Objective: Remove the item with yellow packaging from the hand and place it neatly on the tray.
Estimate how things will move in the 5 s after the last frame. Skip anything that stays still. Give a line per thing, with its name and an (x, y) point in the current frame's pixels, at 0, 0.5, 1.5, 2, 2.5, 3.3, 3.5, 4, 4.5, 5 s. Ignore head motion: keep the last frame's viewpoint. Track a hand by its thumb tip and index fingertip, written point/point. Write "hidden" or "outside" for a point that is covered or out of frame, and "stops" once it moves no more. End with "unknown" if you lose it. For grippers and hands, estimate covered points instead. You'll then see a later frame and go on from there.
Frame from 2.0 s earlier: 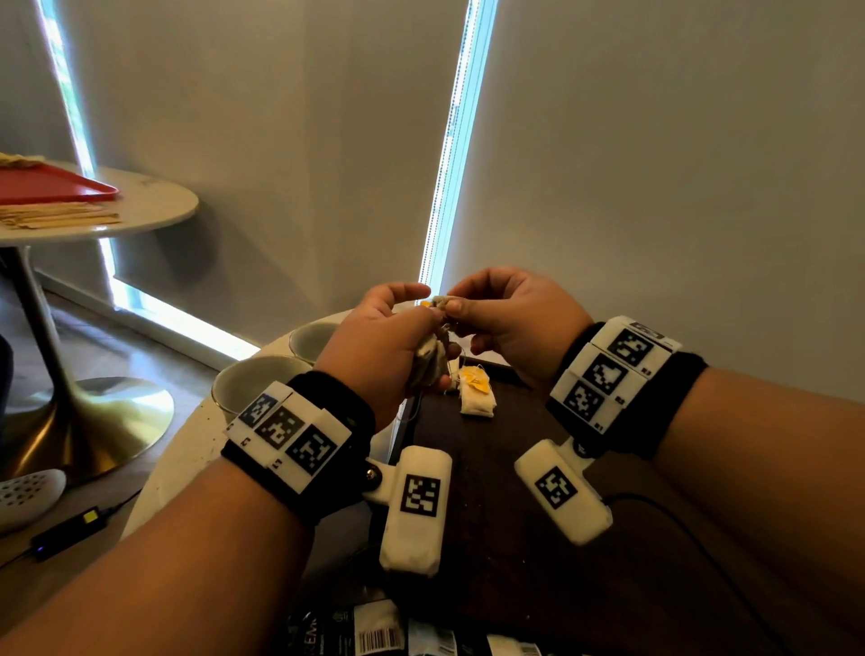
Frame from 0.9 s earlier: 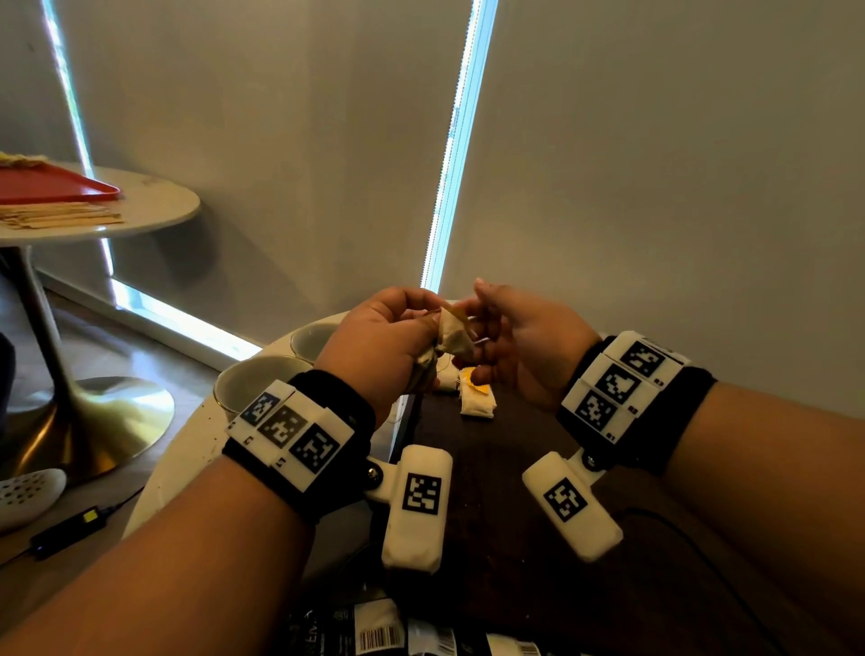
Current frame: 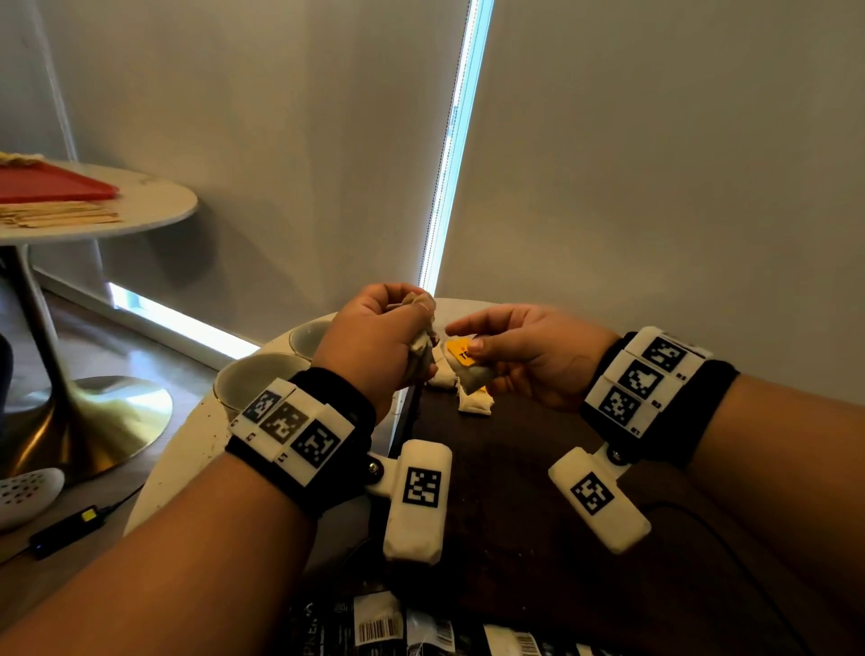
tea bag with yellow tag: (468, 363) (485, 340) (473, 394) (473, 392) (468, 388) (472, 394) stops
plain white tea bag: hidden hidden hidden hidden hidden hidden hidden (429, 312) (443, 319) (468, 318)
left hand: (429, 298)/(426, 292) (420, 292)/(417, 287) (430, 298)/(428, 299) (430, 299)/(429, 298) (431, 299)/(428, 299) (425, 285)/(428, 303) (407, 270)/(426, 300) (395, 265)/(426, 297) (422, 276)/(437, 304) (446, 297)/(446, 305)
right hand: (470, 350)/(450, 332) (492, 328)/(492, 320) (479, 390)/(468, 383) (483, 388)/(477, 383) (460, 405)/(463, 400) (473, 370)/(480, 374) (476, 355)/(476, 372) (434, 310)/(440, 305) (454, 305)/(453, 305) (473, 292)/(472, 290)

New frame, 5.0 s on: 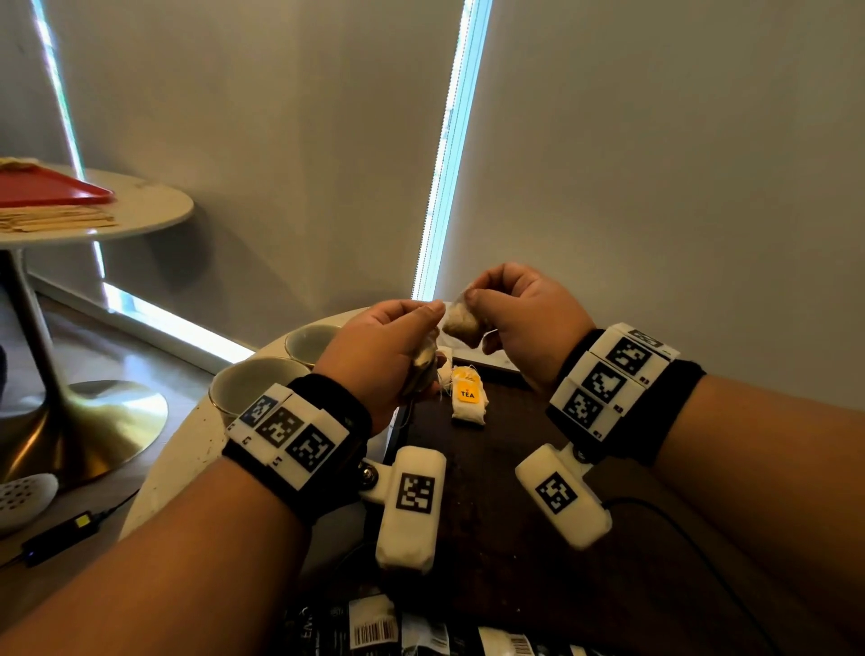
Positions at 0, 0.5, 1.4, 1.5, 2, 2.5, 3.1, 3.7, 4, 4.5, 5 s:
bunch of tea bags: (423, 361) (419, 362) (405, 339) (404, 340) (406, 340) (405, 337) (407, 338) (409, 350) (407, 350) (413, 357) (415, 360)
plain white tea bag: (462, 322) (446, 308) (439, 364) (435, 368) stops
plain white tea bag: hidden hidden hidden hidden hidden hidden hidden (414, 342) (417, 340) (451, 306) (436, 327)
left hand: (441, 301)/(441, 309) (436, 308)/(437, 313) (404, 277)/(401, 279) (404, 276)/(400, 279) (406, 277)/(403, 282) (401, 275)/(401, 283) (378, 261)/(408, 292) (386, 276)/(423, 316) (388, 279)/(422, 307) (421, 295)/(435, 314) (427, 302)/(433, 314)
right hand: (468, 296)/(466, 294) (443, 316)/(454, 306) (450, 368)/(454, 362) (448, 369)/(455, 364) (437, 383)/(454, 378) (432, 355)/(437, 363) (438, 328)/(436, 334) (418, 364)/(414, 335) (424, 349)/(422, 332) (464, 308)/(460, 318) (440, 330)/(451, 316)

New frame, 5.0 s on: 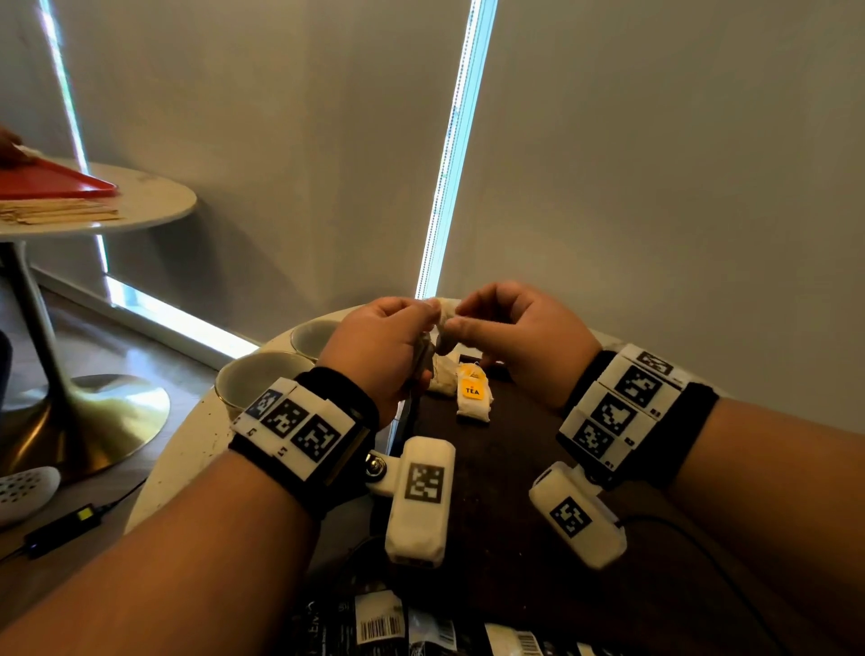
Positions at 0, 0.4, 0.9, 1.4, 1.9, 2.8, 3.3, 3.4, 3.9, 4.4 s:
bunch of tea bags: (422, 356) (427, 357) (415, 343) (403, 328) (404, 330) (407, 334) (408, 340) (412, 344) (414, 352) (417, 357)
plain white tea bag: (445, 322) (452, 310) (454, 334) (440, 368) (438, 375) (435, 374) (440, 383) stops
left hand: (434, 298)/(440, 309) (439, 294)/(448, 314) (449, 309)/(448, 314) (389, 263)/(404, 280) (391, 266)/(405, 283) (389, 267)/(409, 287) (371, 258)/(421, 296) (374, 261)/(425, 301) (392, 264)/(430, 301) (396, 269)/(427, 302)
right hand: (447, 325)/(458, 312) (447, 324)/(461, 309) (454, 320)/(456, 317) (446, 356)/(443, 355) (439, 363)/(453, 359) (444, 395)/(433, 392) (445, 299)/(448, 311) (424, 305)/(431, 307) (414, 355)/(423, 340) (433, 333)/(438, 332)

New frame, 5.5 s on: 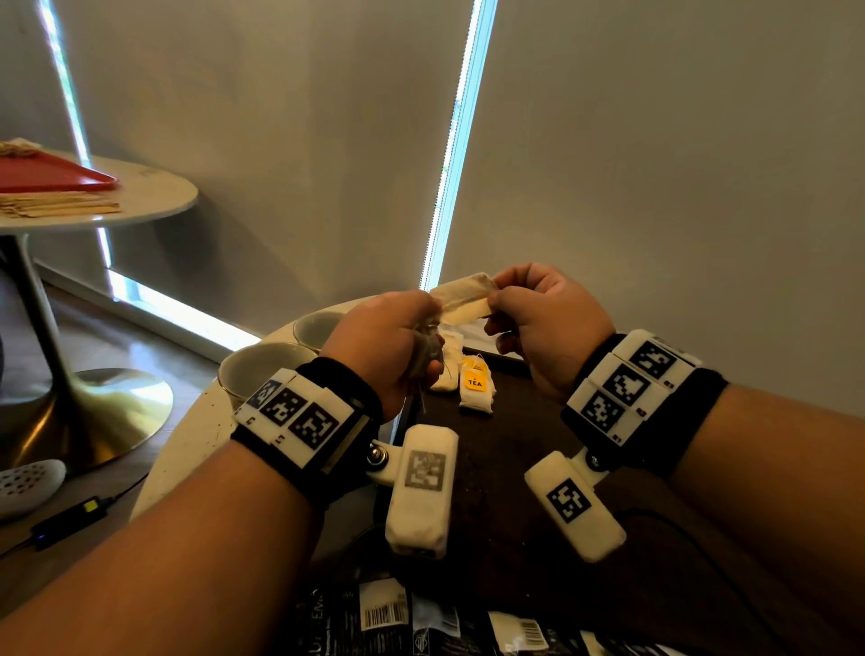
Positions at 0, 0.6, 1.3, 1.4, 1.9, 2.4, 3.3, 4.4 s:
bunch of tea bags: (424, 352) (423, 353) (426, 356) (426, 357) (406, 334) (412, 346) (402, 326) (402, 326)
plain white tea bag: (462, 299) (449, 321) (462, 328) (465, 337) (493, 309) (521, 246) (448, 367) (435, 356)
left hand: (436, 305)/(438, 319) (443, 296)/(446, 310) (455, 298)/(454, 314) (459, 300)/(457, 314) (414, 281)/(422, 288) (430, 287)/(433, 304) (402, 264)/(414, 282) (397, 266)/(415, 284)
right hand: (490, 295)/(488, 286) (439, 332)/(445, 302) (462, 303)/(463, 301) (461, 306)/(462, 303) (482, 285)/(484, 282) (532, 227)/(532, 226) (451, 343)/(460, 342) (426, 369)/(427, 378)

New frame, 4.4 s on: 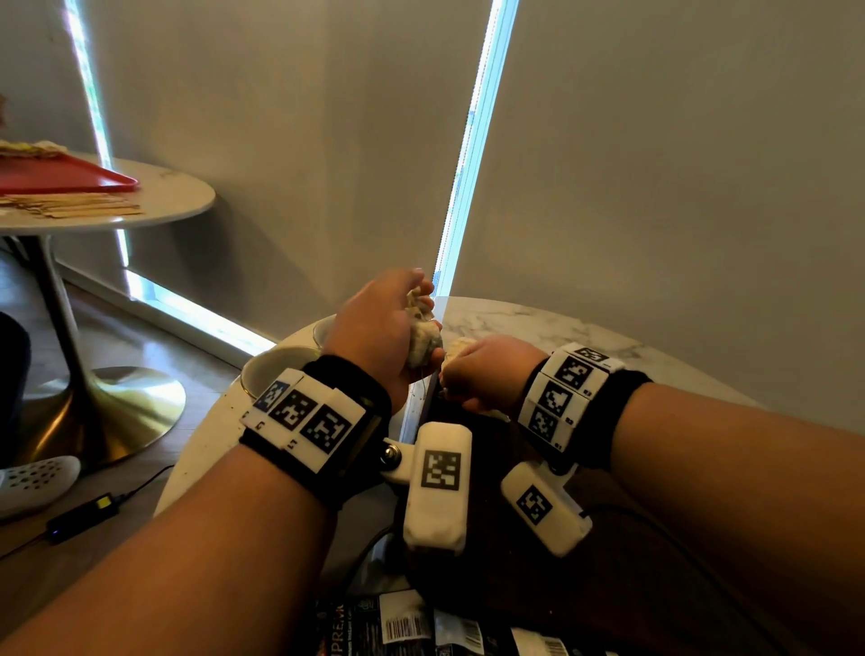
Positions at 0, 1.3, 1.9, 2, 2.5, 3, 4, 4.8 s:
bunch of tea bags: (423, 333) (429, 344) (436, 352) (434, 351) (441, 361) (442, 371) (423, 332) (423, 332)
plain white tea bag: (453, 363) (465, 383) (465, 383) (465, 383) (465, 383) (465, 383) hidden hidden
plain white tea bag: hidden (449, 334) (497, 276) (508, 255) (474, 311) (482, 346) (454, 385) (461, 386)
left hand: (419, 273)/(437, 290) (426, 277)/(441, 295) (441, 285)/(451, 303) (444, 286)/(452, 306) (461, 294)/(460, 305) (476, 318)/(479, 331) (419, 262)/(435, 275) (410, 259)/(437, 278)
right hand: (444, 376)/(444, 385) (463, 342)/(474, 318) (514, 283)/(503, 261) (526, 265)/(516, 244) (475, 327)/(481, 301) (482, 322)/(479, 316) (466, 374)/(463, 369) (472, 350)/(476, 348)

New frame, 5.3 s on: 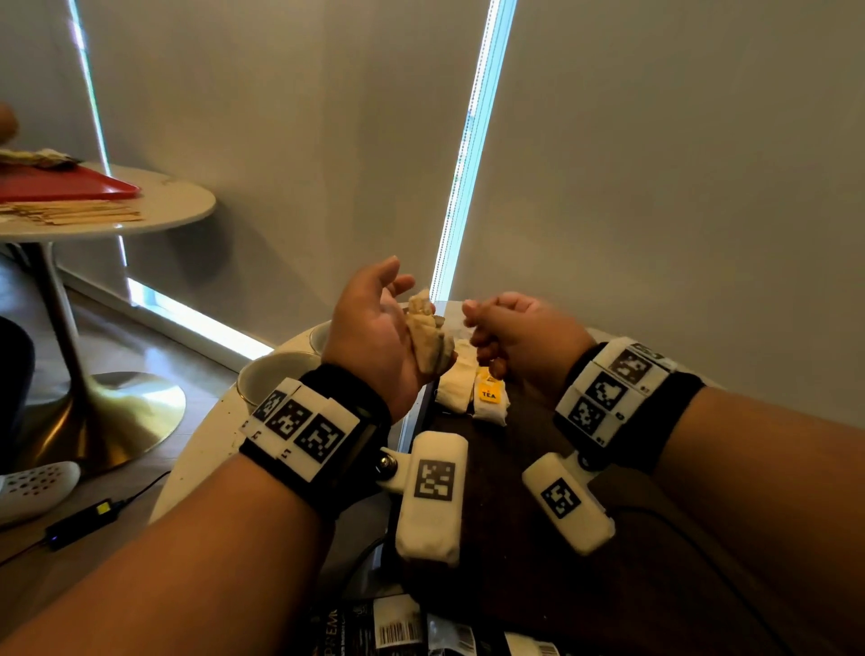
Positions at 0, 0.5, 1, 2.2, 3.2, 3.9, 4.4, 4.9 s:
bunch of tea bags: (427, 338) (449, 337) (442, 312) (411, 306) (413, 304) (437, 320) (441, 327) (417, 316)
plain white tea bag: hidden hidden (469, 310) (494, 322) (454, 383) stops
plain white tea bag: hidden hidden hidden hidden hidden hidden (464, 323) (483, 323)
left hand: (396, 265)/(425, 278) (423, 273)/(446, 287) (458, 316)/(471, 308) (406, 280)/(415, 279) (404, 285)/(413, 279) (428, 305)/(449, 303) (458, 296)/(452, 306) (409, 288)/(416, 290)
right hand: (456, 310)/(465, 324) (453, 344)/(456, 327) (448, 330)/(465, 308) (502, 313)/(508, 308) (457, 355)/(461, 354) (480, 295)/(480, 308) (461, 300)/(461, 291) (492, 307)/(494, 303)

